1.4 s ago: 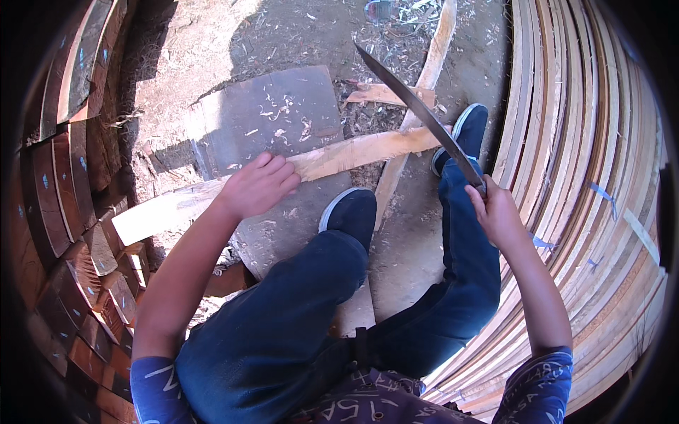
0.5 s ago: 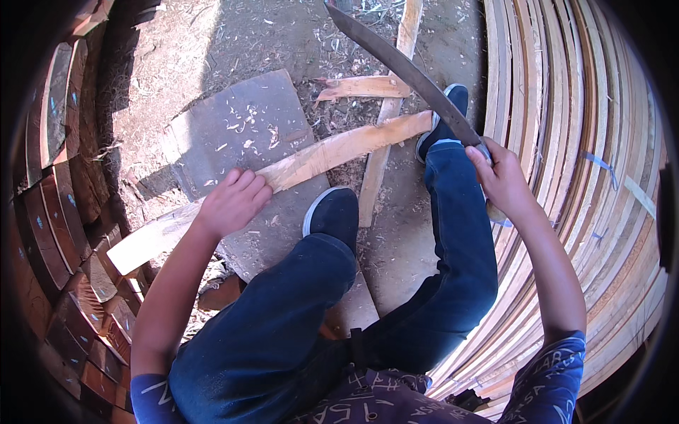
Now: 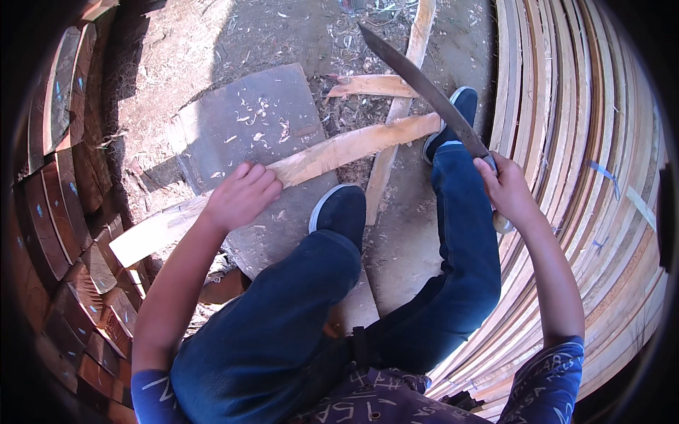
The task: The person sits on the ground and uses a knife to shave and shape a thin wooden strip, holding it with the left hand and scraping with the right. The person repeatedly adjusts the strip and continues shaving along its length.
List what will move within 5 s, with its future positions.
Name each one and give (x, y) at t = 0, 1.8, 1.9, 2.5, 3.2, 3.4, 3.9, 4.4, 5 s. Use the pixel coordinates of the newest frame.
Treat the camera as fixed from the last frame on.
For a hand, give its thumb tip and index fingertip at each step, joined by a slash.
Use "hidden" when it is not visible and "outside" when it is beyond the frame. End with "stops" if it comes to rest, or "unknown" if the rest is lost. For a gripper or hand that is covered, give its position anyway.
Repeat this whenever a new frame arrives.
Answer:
machete with wooden handle: (446, 110) (444, 157) (449, 152) (482, 114) (484, 117) (445, 158) (477, 116) (446, 157) (478, 120)
right hand: (474, 164)/(481, 176) (466, 162)/(471, 184) (470, 162)/(474, 184) (488, 127)/(483, 147) (487, 141)/(487, 163) (462, 175)/(470, 194) (478, 136)/(480, 157) (462, 172)/(471, 188) (474, 143)/(477, 162)

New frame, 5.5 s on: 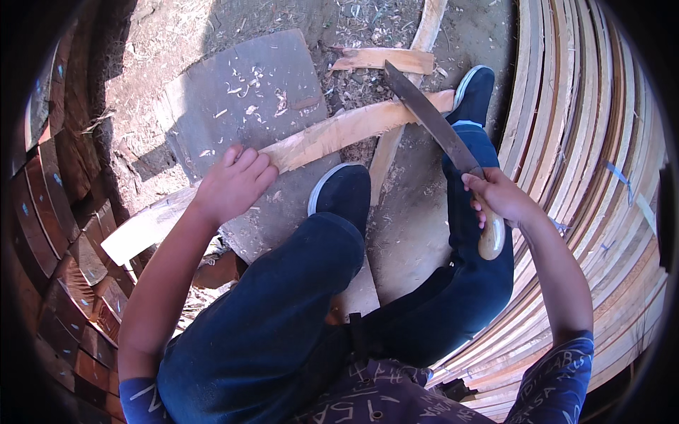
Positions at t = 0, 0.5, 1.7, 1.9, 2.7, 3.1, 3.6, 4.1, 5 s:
machete with wooden handle: (454, 147) (469, 129) (450, 190) (432, 223) (480, 317) (452, 324) (476, 266) (454, 171) (442, 172)
long pale tapered wooden strip: (276, 158) (276, 161) (277, 156) (266, 138) (263, 123) (253, 145) (252, 135) (258, 134) (252, 146)
left hand: (261, 179)/(266, 172) (269, 183)/(266, 173) (263, 182)/(264, 169) (250, 161)/(254, 135) (250, 132)/(257, 125) (242, 153)/(261, 134) (272, 140)/(256, 87) (275, 114)/(253, 78) (280, 118)/(258, 80)
right hand: (469, 164)/(475, 182) (482, 146)/(484, 166) (442, 242)/(443, 244) (429, 271)/(430, 271) (450, 358)/(448, 355) (430, 371)/(428, 369) (468, 315)/(458, 316) (456, 189)/(464, 202) (451, 196)/(457, 207)

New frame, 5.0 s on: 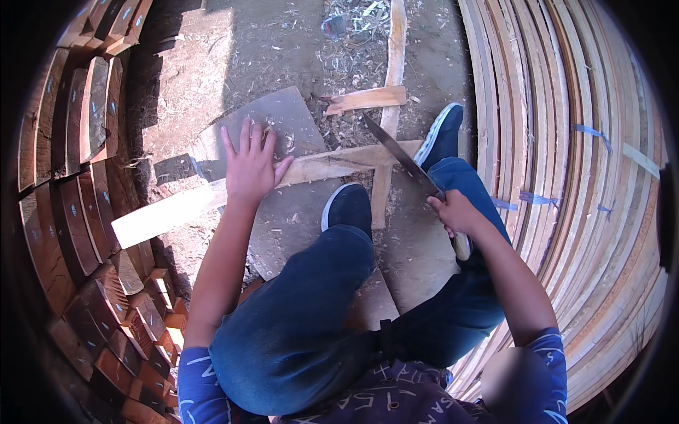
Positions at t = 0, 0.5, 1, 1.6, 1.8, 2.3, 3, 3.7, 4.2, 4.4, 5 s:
machete with wooden handle: (420, 176) (422, 174) (424, 175) (409, 124) (419, 169) (429, 176) (415, 141) (420, 125) (415, 125) (420, 183) (428, 180)
left hand: (288, 154)/(269, 128) (286, 158)/(267, 153) (284, 153)/(266, 163) (280, 155)/(263, 166) (285, 153)/(267, 164) (287, 153)/(270, 164) (285, 157)/(269, 168) stops
right hand: (431, 192)/(441, 203) (433, 194)/(449, 205) (434, 187)/(450, 199) (425, 155)/(440, 172) (427, 181)/(440, 195) (439, 199)/(448, 209) (425, 187)/(437, 193) (442, 166)/(449, 191) (423, 172)/(432, 188) (425, 195)/(435, 212) (439, 204)/(438, 223)

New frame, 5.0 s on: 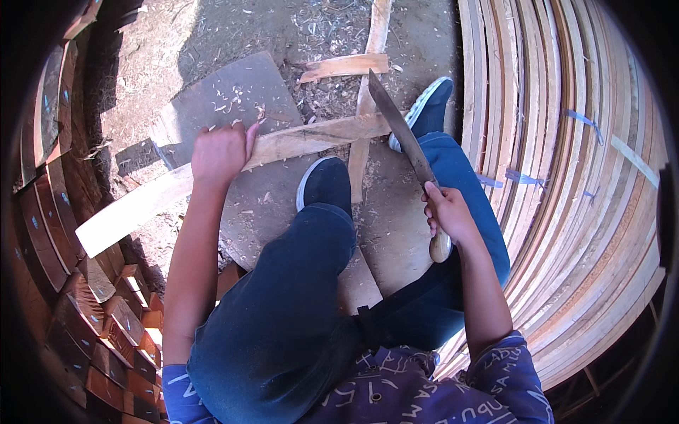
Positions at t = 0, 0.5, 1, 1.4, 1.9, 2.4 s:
machete with wooden handle: (417, 157) (409, 166) (414, 158) (417, 151) (441, 121) (441, 132)
right hand: (428, 184)/(426, 204) (413, 178)/(411, 197) (426, 172)/(417, 192) (430, 165)/(430, 187) (451, 154)/(443, 175) (437, 164)/(436, 182)

